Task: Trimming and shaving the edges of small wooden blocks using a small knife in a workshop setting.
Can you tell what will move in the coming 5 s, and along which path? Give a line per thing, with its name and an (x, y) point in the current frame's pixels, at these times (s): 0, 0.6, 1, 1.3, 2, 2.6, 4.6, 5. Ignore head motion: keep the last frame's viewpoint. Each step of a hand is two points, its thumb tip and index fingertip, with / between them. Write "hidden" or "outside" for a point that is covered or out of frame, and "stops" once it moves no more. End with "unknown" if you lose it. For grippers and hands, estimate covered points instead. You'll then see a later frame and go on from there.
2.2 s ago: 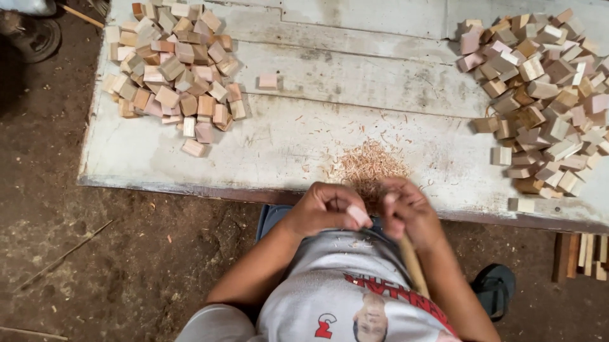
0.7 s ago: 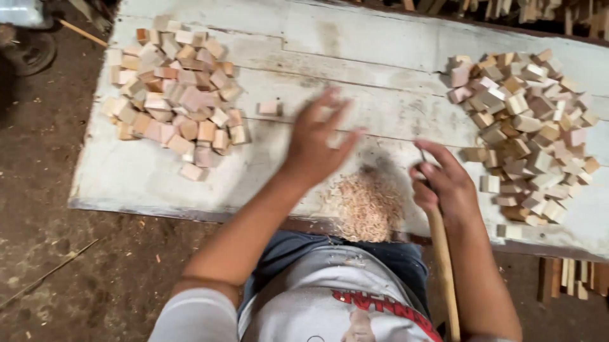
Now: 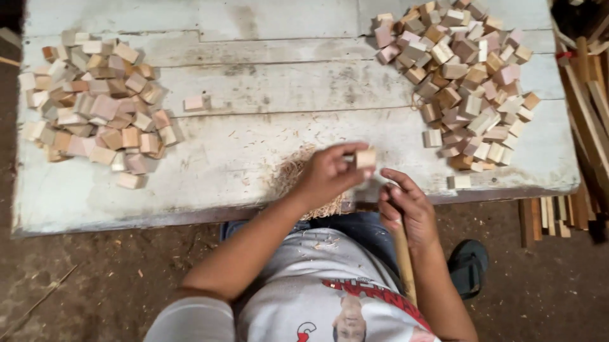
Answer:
small knife with long wooden handle: (402, 251) (363, 262) (354, 265) (355, 265) (360, 258) (357, 260) (351, 258) (348, 260)
tan wooden block: (365, 159) (318, 197) (320, 199) (319, 200) (320, 205) (304, 199) (310, 195) (316, 198)
left hand: (367, 178)/(365, 149) (322, 213)/(317, 185) (321, 214)/(317, 190) (323, 214)/(318, 191) (317, 218)/(317, 193) (310, 207)/(311, 188) (310, 210)/(308, 184) (313, 215)/(310, 191)
right hand: (395, 191)/(385, 173) (339, 211)/(331, 183) (327, 222)/(320, 191) (328, 223)/(320, 192) (335, 212)/(324, 195) (333, 215)/(322, 187) (327, 216)/(318, 194) (321, 219)/(312, 188)

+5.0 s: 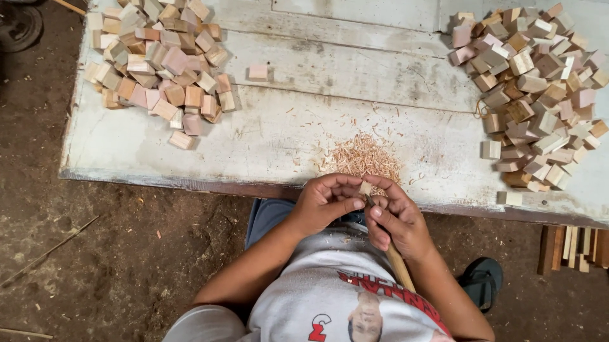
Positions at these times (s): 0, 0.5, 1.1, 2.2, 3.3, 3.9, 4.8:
tan wooden block: (365, 188) (366, 187) (373, 199) (361, 192) (365, 192) stops
right hand: (372, 210)/(366, 178) (374, 210)/(368, 179) (392, 201)/(384, 177) (376, 213)/(368, 187) (380, 210)/(371, 183) (377, 211)/(369, 190) (387, 197)/(380, 172)

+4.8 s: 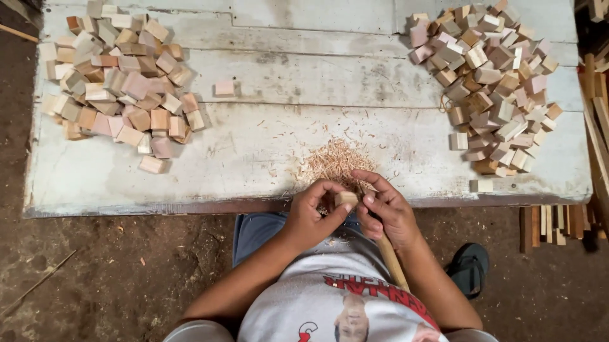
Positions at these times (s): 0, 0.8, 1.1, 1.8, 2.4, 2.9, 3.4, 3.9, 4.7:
small knife with long wooden handle: (388, 253) (378, 256) (382, 252) (388, 257) (381, 256) (381, 257) (378, 259) (386, 256) (376, 256)
tan wooden block: (346, 199) (341, 189) (341, 189) (341, 190) (338, 195) (334, 192) (340, 191) (345, 195) (334, 192)
left hand: (349, 208)/(345, 193) (339, 201)/(329, 196) (344, 200)/(333, 196) (346, 197)/(338, 183) (344, 208)/(337, 189) (342, 201)/(339, 174) (344, 203)/(338, 184) (337, 194)/(343, 178) (331, 195)/(335, 185)
right hand: (366, 198)/(357, 174) (350, 210)/(346, 181) (355, 203)/(348, 186) (365, 209)/(355, 182) (356, 207)/(347, 191) (358, 208)/(349, 186) (350, 211)/(342, 186) (362, 204)/(352, 176) (354, 212)/(342, 183)

